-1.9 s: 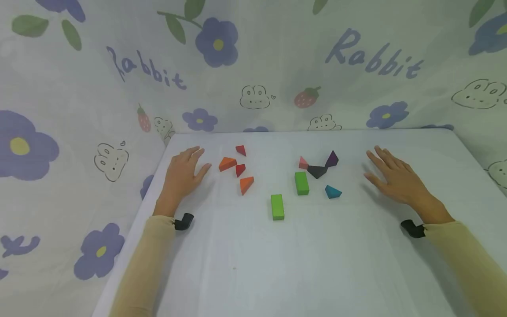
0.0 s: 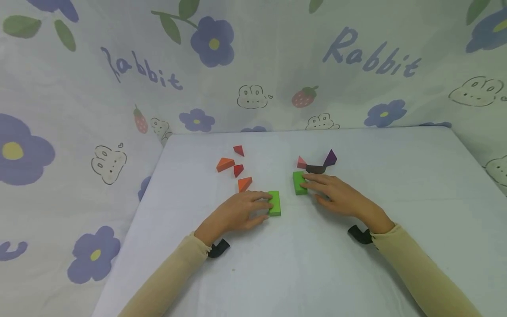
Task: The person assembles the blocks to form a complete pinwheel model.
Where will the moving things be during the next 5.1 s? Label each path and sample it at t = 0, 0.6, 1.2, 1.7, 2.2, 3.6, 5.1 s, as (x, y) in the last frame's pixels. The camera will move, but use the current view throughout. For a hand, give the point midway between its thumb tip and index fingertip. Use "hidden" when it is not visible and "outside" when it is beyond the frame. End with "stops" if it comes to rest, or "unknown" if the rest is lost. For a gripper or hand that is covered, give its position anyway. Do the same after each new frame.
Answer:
green rectangular block: (300, 183) (288, 178) (277, 179) stops
small pink block: (301, 163) (301, 163) (301, 163) (301, 163) (301, 163) (300, 162) (272, 166)
right hand: (305, 193) (292, 188) (281, 189) (279, 191) (280, 192) (302, 166) (275, 173)

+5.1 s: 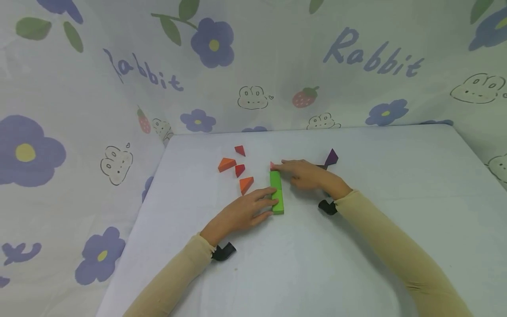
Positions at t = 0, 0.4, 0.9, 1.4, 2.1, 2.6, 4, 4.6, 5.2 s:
black triangular block: (322, 167) (322, 167) (322, 167) (322, 167) (322, 167) (322, 167) (312, 172) (307, 170) (301, 168)
right hand: (276, 173) (276, 173) (277, 175) (276, 177) (277, 178) (310, 167) (314, 177) unknown

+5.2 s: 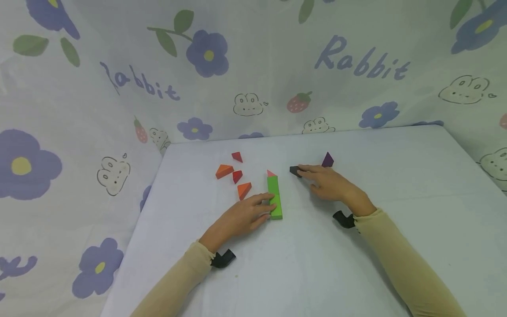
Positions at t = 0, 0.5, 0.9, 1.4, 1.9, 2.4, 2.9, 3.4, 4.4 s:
black triangular block: (297, 171) (296, 170) (293, 169) (289, 168) (285, 169) (283, 170) (282, 170) (281, 170) (277, 172)
right hand: (301, 179) (302, 173) (300, 175) (297, 176) (294, 177) (291, 176) (286, 174) (284, 175) (278, 178)

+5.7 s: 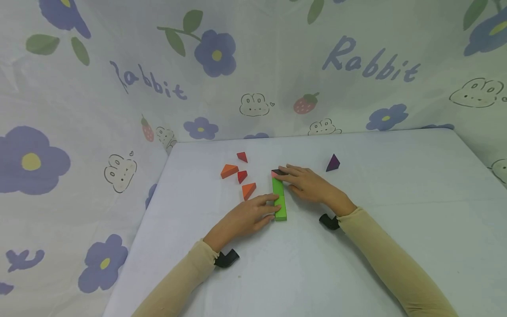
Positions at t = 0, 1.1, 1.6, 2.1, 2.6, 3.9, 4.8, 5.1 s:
teal triangular block: hidden hidden hidden hidden (335, 196) (333, 193) (326, 188) (325, 187)

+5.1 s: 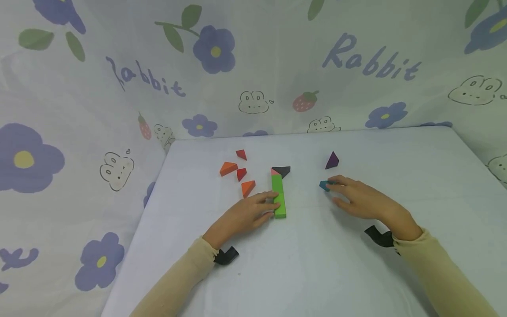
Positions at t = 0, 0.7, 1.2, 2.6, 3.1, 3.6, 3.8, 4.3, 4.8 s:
teal triangular block: (325, 185) (322, 182) (315, 175) (299, 163) (290, 162) (282, 162) stops
right hand: (328, 194) (327, 191) (319, 182) (301, 168) (291, 167) (282, 169) (282, 169) (277, 168) (277, 166)

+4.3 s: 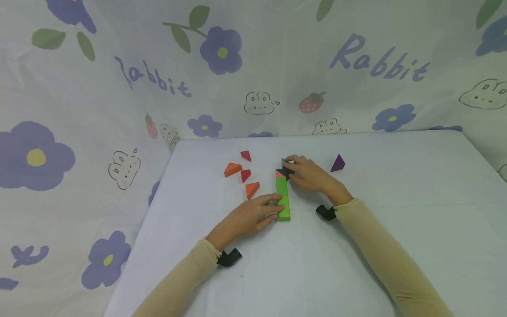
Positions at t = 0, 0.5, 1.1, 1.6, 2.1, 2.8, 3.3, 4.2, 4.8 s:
purple triangular block: (338, 163) (338, 163) (338, 163) (338, 163) (338, 163) (338, 163) (337, 164) (327, 160) (326, 160)
right hand: (282, 169) (282, 168) (281, 170) (280, 172) (279, 173) (284, 171) (334, 166) (327, 167) (327, 166)

